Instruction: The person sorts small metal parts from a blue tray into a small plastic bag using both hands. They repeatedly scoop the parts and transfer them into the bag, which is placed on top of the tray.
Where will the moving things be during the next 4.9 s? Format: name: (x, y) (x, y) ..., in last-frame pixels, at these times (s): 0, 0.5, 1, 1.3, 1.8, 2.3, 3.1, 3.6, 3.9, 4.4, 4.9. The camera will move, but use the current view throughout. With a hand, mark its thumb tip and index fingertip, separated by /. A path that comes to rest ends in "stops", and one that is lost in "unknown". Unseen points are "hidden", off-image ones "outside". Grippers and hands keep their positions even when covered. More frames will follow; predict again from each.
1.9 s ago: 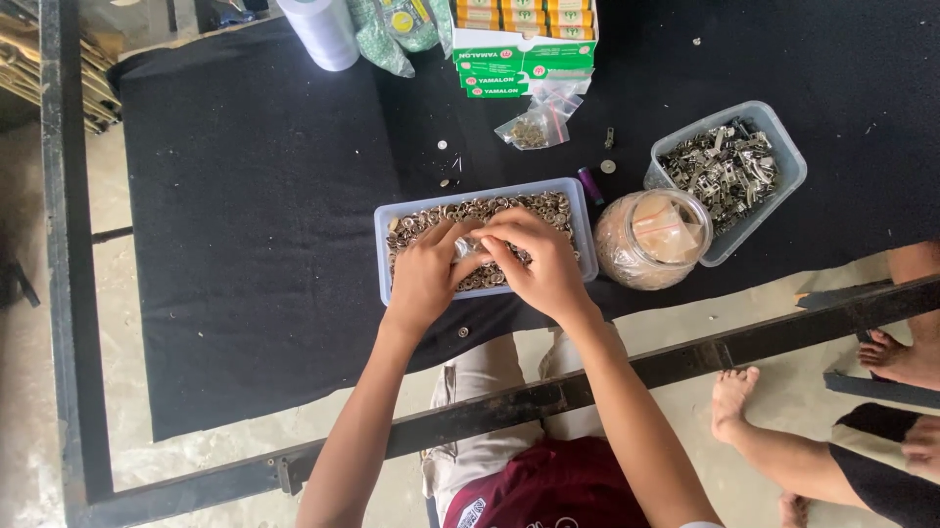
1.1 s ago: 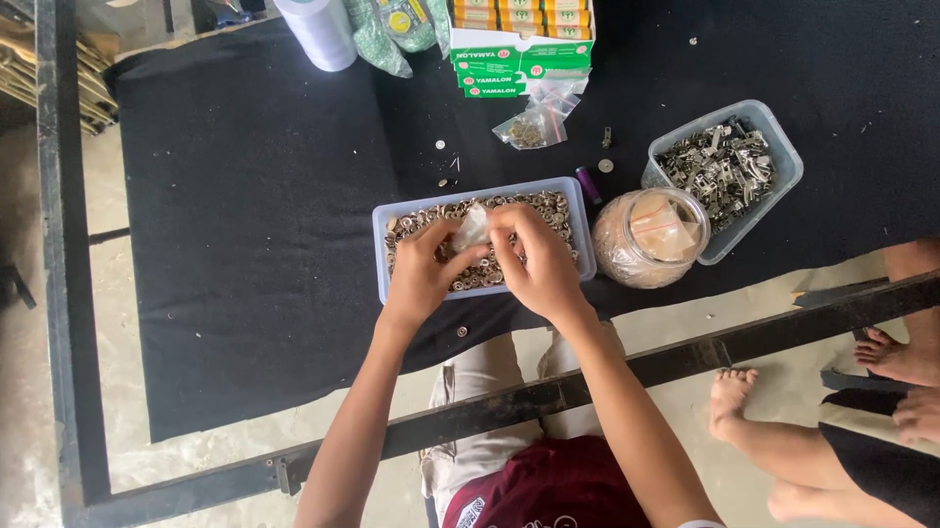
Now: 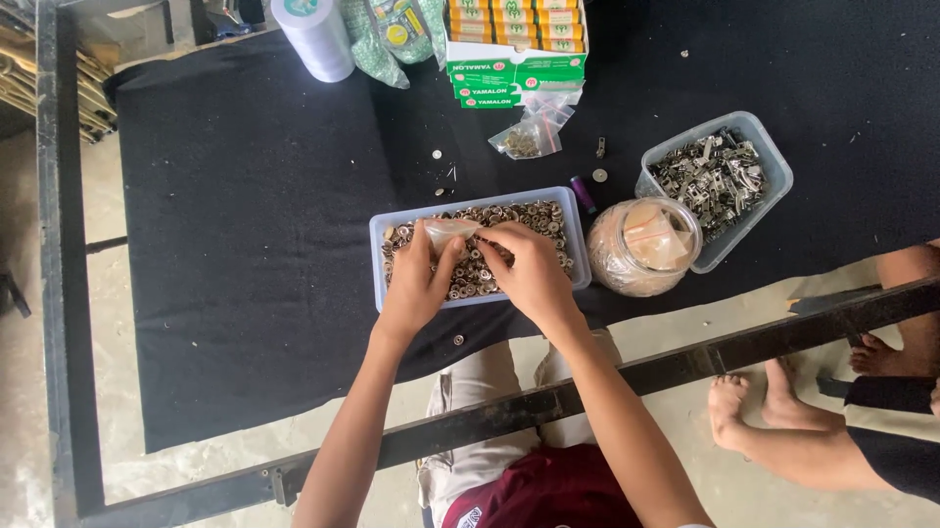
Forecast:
small clear plastic zip bag: (448, 232) (443, 236) (459, 254) (438, 255) (442, 253) (449, 253) (452, 258) stops
left hand: (458, 244)/(447, 236) (449, 235)/(452, 227) (464, 255)/(474, 233) (438, 247)/(456, 226) (463, 250)/(455, 243) (459, 250)/(464, 234) (463, 265)/(466, 244) (470, 255)/(478, 248) (473, 256)/(477, 245) (477, 251)/(467, 232) (484, 271)/(467, 227)
right hand: (483, 244)/(471, 229) (497, 244)/(471, 216) (489, 243)/(477, 231) (491, 244)/(475, 224) (482, 243)/(478, 233) (469, 256)/(471, 238) (481, 249)/(473, 240) (486, 249)/(473, 242) (485, 250)/(470, 237) (480, 247)/(481, 239) (474, 259)/(472, 250)

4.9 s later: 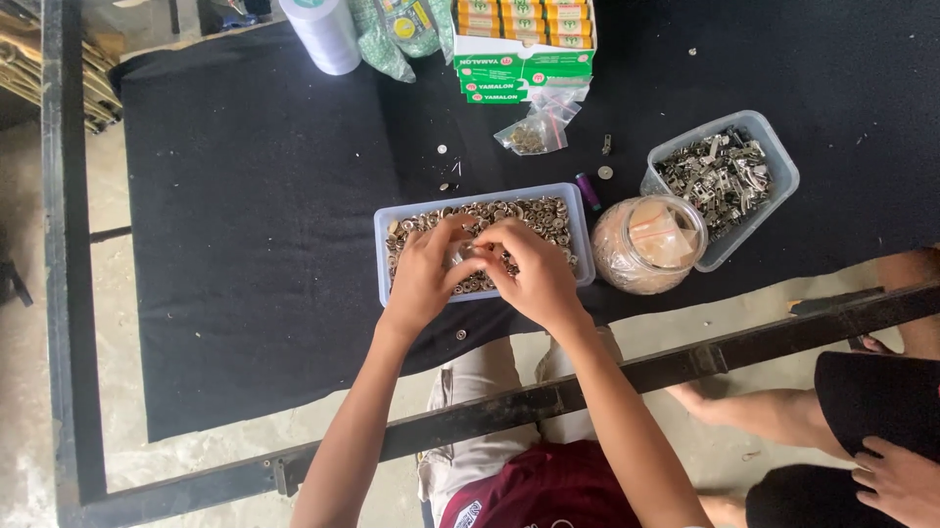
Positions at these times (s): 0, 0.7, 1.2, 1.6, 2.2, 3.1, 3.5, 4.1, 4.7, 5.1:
small clear plastic zip bag: (461, 252) (470, 231) (453, 236) (453, 238) (453, 242) (448, 244) (458, 252) stops
left hand: (489, 266)/(473, 222) (474, 245)/(464, 233) (471, 248)/(454, 238) (467, 247)/(457, 231) (456, 248)/(457, 238) (469, 245)/(454, 234) (468, 254)/(470, 237) stops
right hand: (480, 254)/(478, 244) (496, 234)/(494, 214) (485, 247)/(478, 235) (494, 239)/(477, 228) (486, 248)/(477, 233) (472, 257)/(482, 226) (482, 249)/(473, 234) (476, 253)/(473, 236) stops

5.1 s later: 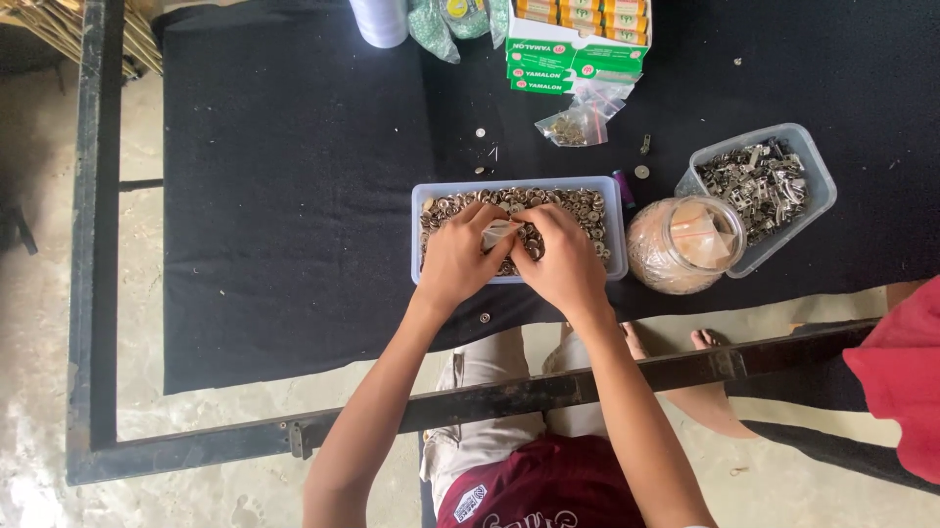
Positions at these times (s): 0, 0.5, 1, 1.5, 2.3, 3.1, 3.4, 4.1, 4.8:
small clear plastic zip bag: (498, 232) (496, 231) (494, 229) (493, 228) (494, 226) (488, 213) (488, 212) (486, 210) (489, 221)
left hand: (511, 234)/(508, 223) (515, 233)/(508, 215) (514, 230)/(500, 215) (519, 228)/(493, 202) (515, 229)/(491, 198) (506, 212)/(489, 211) (509, 213)/(488, 209) (509, 220)/(486, 211) (505, 222)/(494, 217)

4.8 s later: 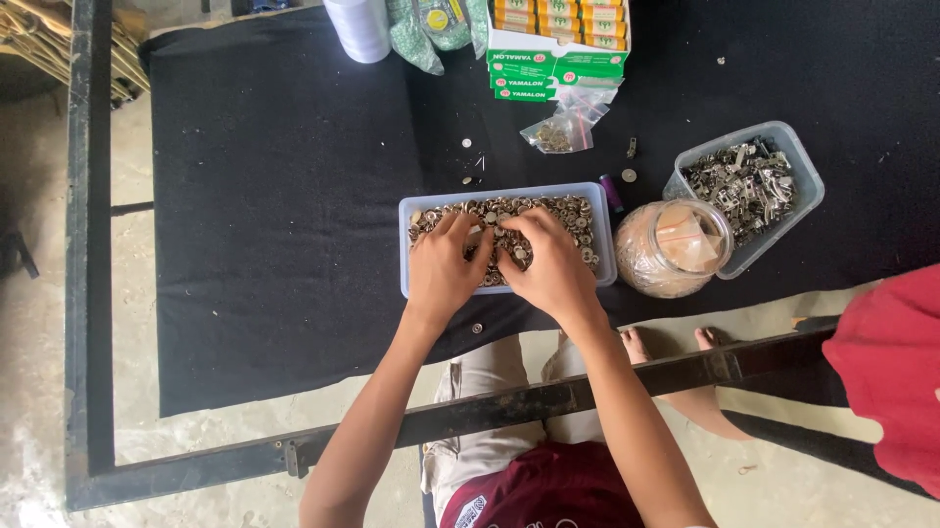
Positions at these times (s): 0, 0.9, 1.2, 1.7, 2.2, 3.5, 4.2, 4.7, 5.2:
small clear plastic zip bag: (474, 233) (487, 234) (482, 232) (493, 232) (495, 236) (499, 221) (497, 225) (462, 204) (482, 232)
left hand: (490, 233)/(479, 228) (501, 240)/(491, 226) (483, 229)/(494, 223) (486, 234)/(502, 227) (494, 241)/(499, 225) (512, 244)/(499, 213) (509, 239)/(506, 231) (462, 221)/(456, 228) (497, 254)/(478, 231)
right hand: (500, 250)/(502, 225) (513, 236)/(505, 225) (507, 240)/(505, 230) (512, 233)/(515, 227) (513, 232)/(514, 226) (528, 220)/(529, 217) (516, 238)/(509, 229) (499, 234)/(515, 208) (509, 241)/(501, 228)

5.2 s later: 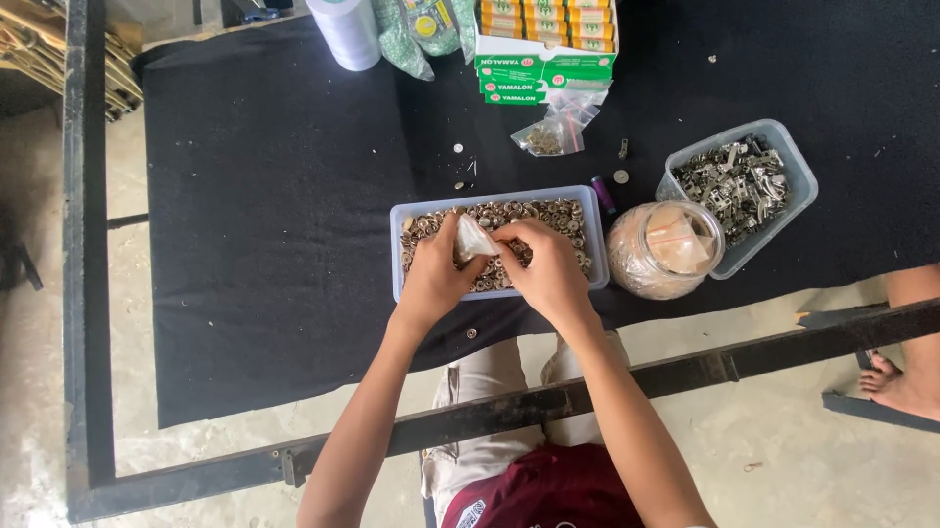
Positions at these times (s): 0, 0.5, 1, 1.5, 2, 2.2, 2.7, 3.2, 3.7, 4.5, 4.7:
small clear plastic zip bag: (472, 238) (462, 236) (471, 246) (479, 251) (474, 251) (467, 251) (474, 256) (478, 257) (481, 255) (476, 247) (476, 248)
left hand: (487, 260)/(467, 237) (483, 247)/(471, 231) (481, 253)/(489, 216) (477, 273)/(479, 240) (464, 258)/(482, 227) (466, 254)/(478, 228) (471, 256)/(489, 231) (468, 262)/(493, 233) (474, 265)/(496, 229) (466, 260)/(478, 230) (466, 261)/(476, 233)
right hand: (498, 247)/(489, 233) (503, 240)/(491, 229) (507, 241)/(495, 229) (517, 235)/(496, 221) (500, 240)/(500, 220) (494, 243)/(488, 228) (499, 247)/(491, 234) (500, 248)/(491, 233) (508, 245)/(489, 227) (513, 239)/(497, 222) (514, 235)/(501, 226)

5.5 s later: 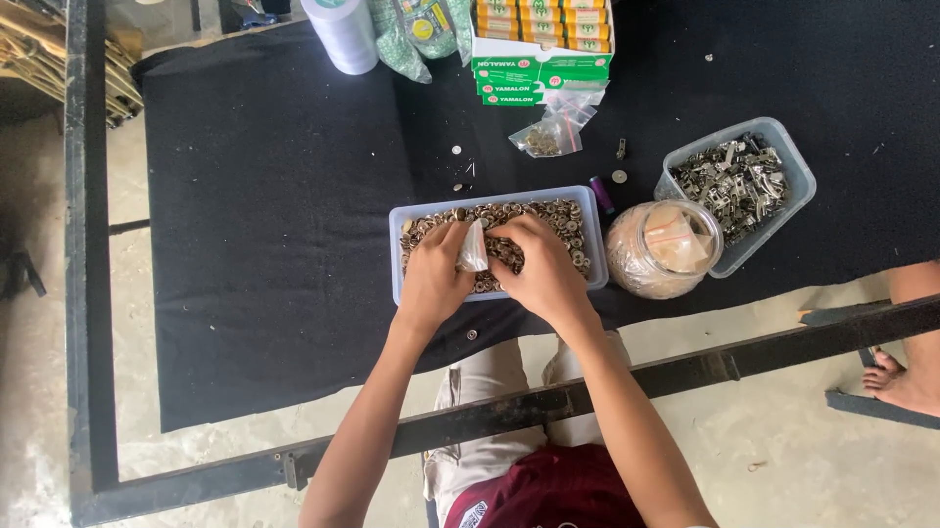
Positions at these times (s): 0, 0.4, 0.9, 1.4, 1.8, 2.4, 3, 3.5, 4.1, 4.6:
small clear plastic zip bag: (472, 248) (479, 255) (477, 254) (470, 245) (478, 249) (473, 252) (478, 247) (478, 260) (474, 250) (449, 219)
left hand: (461, 259)/(475, 234) (473, 261)/(497, 228) (473, 259)/(488, 233) (467, 255)/(476, 226) (470, 262)/(483, 235) (480, 252)/(489, 231) (505, 265)/(485, 225) (496, 266)/(496, 228) (490, 253)/(480, 242) (466, 229)/(444, 221)
right hand: (491, 261)/(490, 233) (506, 240)/(500, 222) (503, 246)/(494, 231) (502, 244)/(493, 228) (496, 250)/(494, 223) (508, 237)/(496, 232) (517, 234)/(512, 216) (488, 256)/(487, 247) (491, 261)/(482, 253) (506, 230)/(510, 217)

